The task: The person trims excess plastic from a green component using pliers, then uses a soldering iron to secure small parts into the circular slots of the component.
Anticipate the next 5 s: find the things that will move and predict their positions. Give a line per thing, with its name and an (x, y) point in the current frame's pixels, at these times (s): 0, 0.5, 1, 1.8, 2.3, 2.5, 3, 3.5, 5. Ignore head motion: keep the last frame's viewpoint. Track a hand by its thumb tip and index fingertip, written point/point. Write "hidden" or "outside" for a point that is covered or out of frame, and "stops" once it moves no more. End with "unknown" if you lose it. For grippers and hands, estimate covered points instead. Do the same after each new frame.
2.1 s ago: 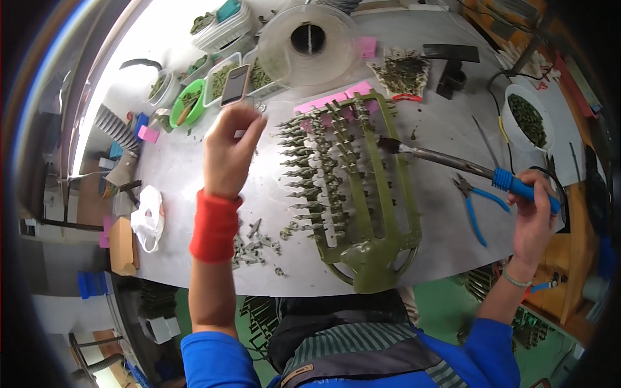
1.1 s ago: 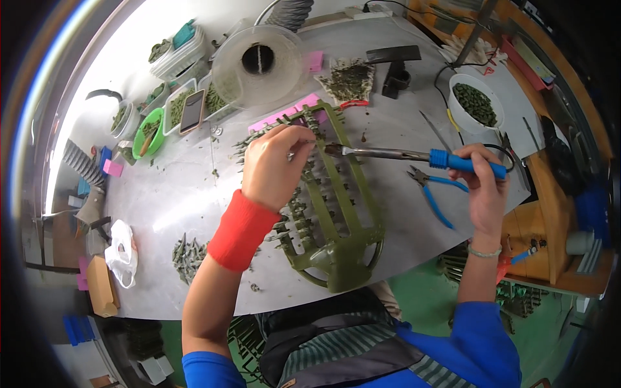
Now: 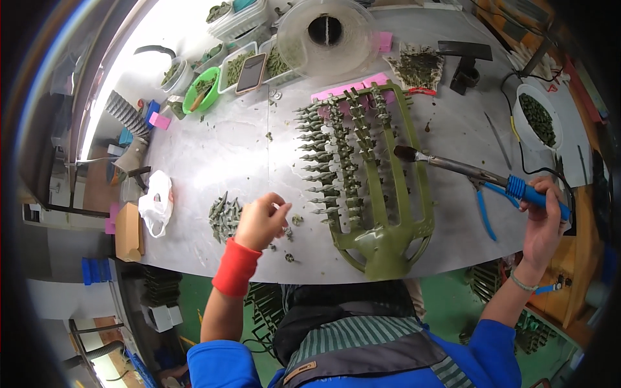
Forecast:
blue-handled soldering iron: (490, 178) (490, 183) (483, 160) (491, 184) (496, 193) (492, 191) (485, 170) (495, 186) (488, 181)
small green plastic part: hidden (284, 190) (387, 129) hidden hidden hidden hidden hidden hidden
small green plastic part: hidden hidden hidden hidden hidden (290, 184) (393, 139) hidden hidden
small green plastic part: (290, 257) (290, 257) (290, 257) (290, 257) (290, 257) (290, 257) (290, 257) (290, 257) (398, 152)
left hand: (289, 205)/(285, 207) (287, 188)/(289, 180) (383, 127)/(386, 122) (278, 205)/(275, 201) (274, 213)/(270, 211) (292, 189)/(293, 178) (387, 139)/(391, 132) (349, 136)/(350, 126) (390, 149)/(395, 146)
right hand: (552, 193)/(539, 190) (551, 195)/(539, 192) (531, 169)/(516, 169) (553, 196)/(541, 195) (561, 205)/(549, 203) (552, 200)/(541, 197) (531, 180)/(517, 177) (548, 198)/(536, 195) (533, 187)/(520, 185)

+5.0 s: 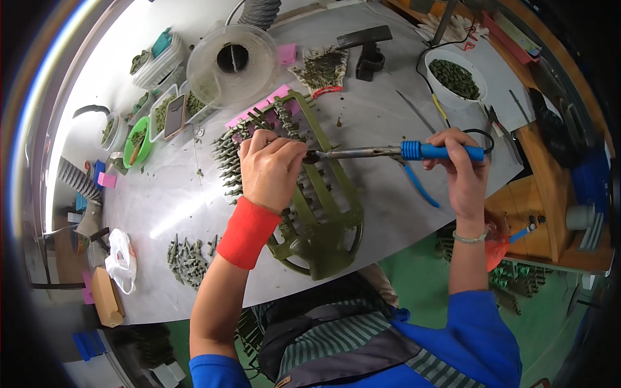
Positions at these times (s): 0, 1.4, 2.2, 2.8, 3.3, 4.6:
blue-handled soldering iron: (392, 151) (392, 36) stops
green molded frame with circular slots: (297, 186) (297, 182) (295, 175) (301, 174) (294, 191) (236, 202)
left hand: (300, 154)/(304, 149) (295, 273)/(298, 252) (324, 277)/(328, 256) (315, 291)/(324, 273) (303, 282)/(305, 263) (242, 290)/(240, 272)
right hand: (452, 140)/(437, 144) (434, 49)/(428, 54) (335, 289)/(353, 239) (370, 279)/(349, 239) (368, 269)/(323, 256) (429, 200)/(433, 164)

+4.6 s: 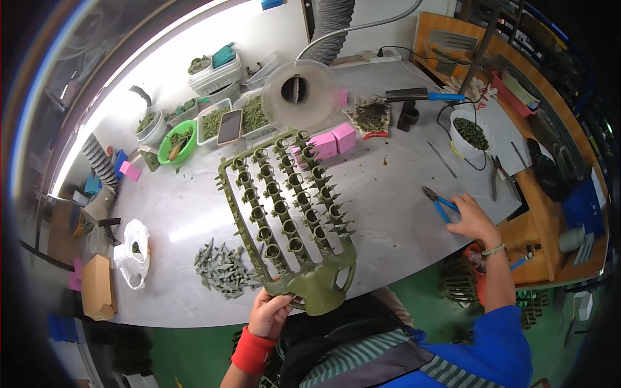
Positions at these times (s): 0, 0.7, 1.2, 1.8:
green molded frame with circular slots: (289, 215) (284, 219) (270, 223) (246, 232)
blue-handled cutting pliers: (440, 203) (370, 238) (351, 236) (324, 243)
left hand: (286, 297)/(287, 280) (285, 295)/(282, 274) (274, 298)/(270, 277) (261, 305)/(253, 284)
right hand: (449, 230)/(452, 202) (390, 260)/(386, 228) (368, 255)/(357, 223) (339, 260)/(329, 231)

